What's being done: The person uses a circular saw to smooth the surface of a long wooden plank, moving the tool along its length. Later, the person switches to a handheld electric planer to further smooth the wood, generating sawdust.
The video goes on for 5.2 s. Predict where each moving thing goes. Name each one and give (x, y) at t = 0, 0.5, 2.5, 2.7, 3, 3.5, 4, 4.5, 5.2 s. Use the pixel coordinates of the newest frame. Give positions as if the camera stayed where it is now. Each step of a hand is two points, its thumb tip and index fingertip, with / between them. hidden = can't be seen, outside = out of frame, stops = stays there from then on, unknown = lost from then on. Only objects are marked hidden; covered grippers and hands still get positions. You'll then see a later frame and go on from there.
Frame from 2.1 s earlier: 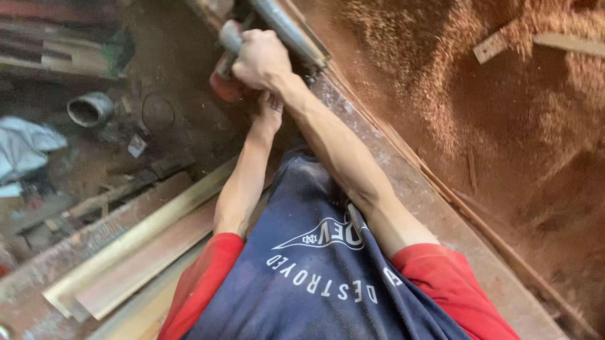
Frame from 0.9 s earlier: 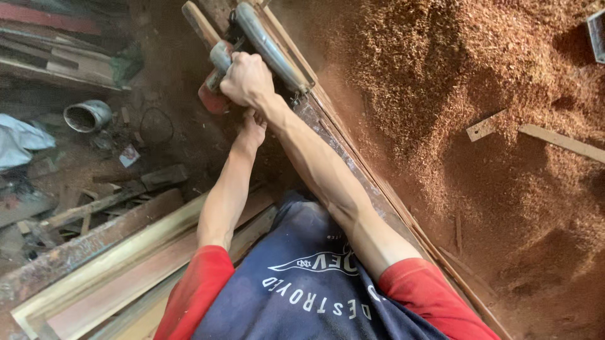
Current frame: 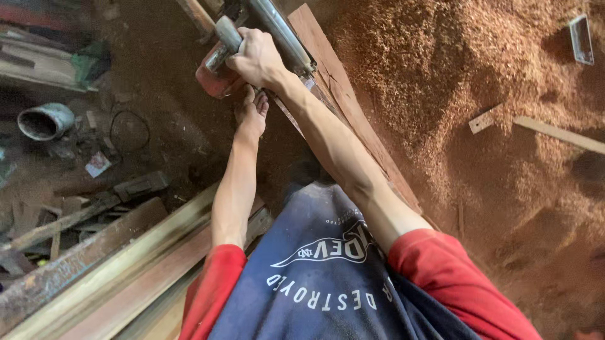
circular saw with red motor and grey guard: (253, 47) (306, 89) outside outside outside outside (310, 280) (301, 256) (307, 260)
left hand: (249, 86)/(255, 90) (256, 171)/(260, 168) outside outside outside outside outside outside outside
right hand: (239, 58)/(236, 38) (296, 124)/(298, 93) outside outside outside outside (309, 288)/(311, 280) (302, 265)/(303, 257) outside

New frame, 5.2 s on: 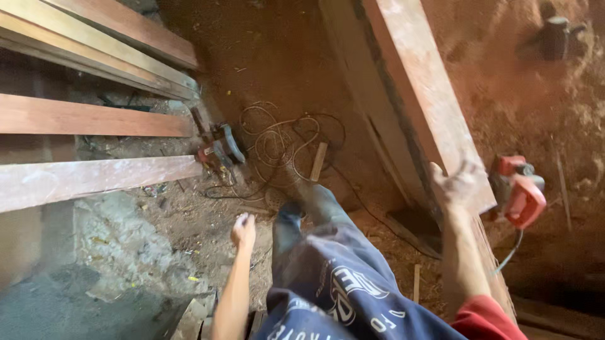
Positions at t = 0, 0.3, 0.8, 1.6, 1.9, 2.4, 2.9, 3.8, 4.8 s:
red electric planer: (518, 192) (518, 192) (518, 192) (518, 192) (518, 192) (518, 192) (518, 192) (526, 190) (559, 228)
long reddish plank with white paint flecks: (425, 85) (455, 107) (453, 104) (447, 71) (449, 105) (397, 109) (480, 129) (472, 111) (468, 174)
thin wooden offcut strip: hidden hidden (493, 103) (563, 49) hidden hidden hidden hidden hidden
left hand: (255, 211)/(250, 210) (355, 194)/(347, 188) (473, 197)/(446, 195) (475, 196)/(449, 194) (471, 199)/(451, 195) (401, 218)/(377, 214) (465, 209)/(451, 198) (502, 192)/(458, 174) (472, 177)/(446, 163)
right hand: (430, 167)/(457, 151) (465, 211)/(503, 185) (455, 211)/(490, 191) (559, 142)/(559, 144) outside (406, 215)/(400, 216) (480, 227)/(499, 212) (552, 206)/(564, 202) (603, 259)/(599, 248)

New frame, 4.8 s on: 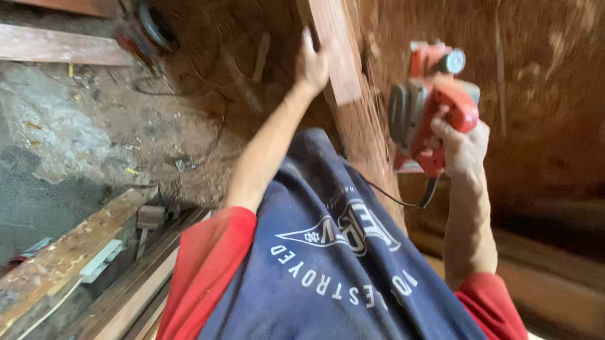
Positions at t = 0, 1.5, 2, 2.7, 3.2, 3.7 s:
red electric planer: (433, 109) (340, 34) outside outside outside outside
long reddish plank with white paint flecks: (333, 42) outside outside (333, 32) (327, 9) outside
left hand: (329, 42)/(305, 28) (319, 69)/(322, 60) (337, 134)/(327, 106) (351, 67)/(345, 45) (351, 47)/(313, 38) (349, 39)/(321, 45)
right hand: (436, 127)/(437, 115) (337, 38)/(330, 28) outside outside outside outside

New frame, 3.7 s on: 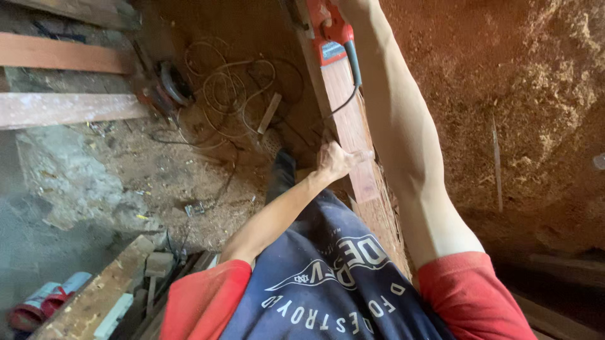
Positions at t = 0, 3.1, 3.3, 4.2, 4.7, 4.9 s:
red electric planer: (326, 21) hidden outside outside outside outside
long reddish plank with white paint flecks: (342, 99) outside outside outside outside outside
left hand: (366, 148)/(339, 141) outside outside outside outside outside

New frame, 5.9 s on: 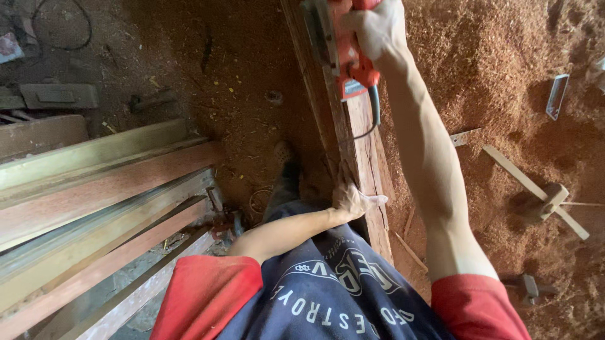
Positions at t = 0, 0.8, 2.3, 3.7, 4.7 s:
red electric planer: (345, 40) (362, 73) outside outside outside
long reddish plank with white paint flecks: (361, 151) (365, 173) outside outside outside
left hand: (386, 199)/(341, 160) (380, 203)/(351, 187) outside outside outside
right hand: (348, 24)/(352, 25) (390, 86)/(387, 67) outside outside outside

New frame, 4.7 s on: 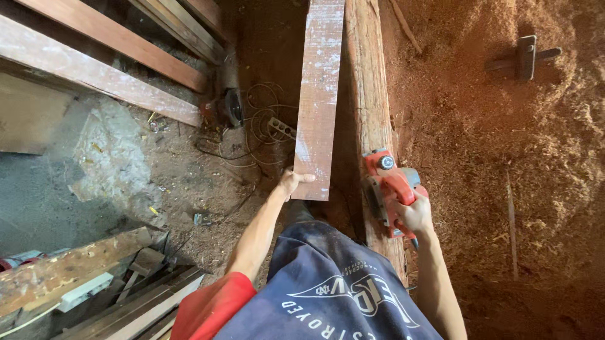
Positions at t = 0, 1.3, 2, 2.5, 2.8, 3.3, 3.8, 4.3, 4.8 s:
red electric planer: (390, 192) (391, 194) (391, 190) (391, 191) (395, 211) (393, 213) (391, 215) stops
long reddish plank with white paint flecks: (321, 90) (344, 82) (326, 68) (336, 89) (321, 88) (334, 76) (366, 72) (402, 52) (495, 45)
left hand: (313, 178)/(312, 169) (330, 182)/(315, 159) (294, 174)/(275, 161) (336, 181)/(329, 183) (312, 180)/(297, 191) (334, 184)/(330, 184) (298, 126)/(349, 107) (337, 88)/(391, 59) (410, 70)/(444, 38)
right hand: (393, 203)/(395, 195) (396, 204)/(400, 197) (395, 203)/(398, 197) (396, 210)/(401, 203) (400, 227)/(404, 222) (399, 223)/(404, 216) (397, 223)/(401, 216) stops

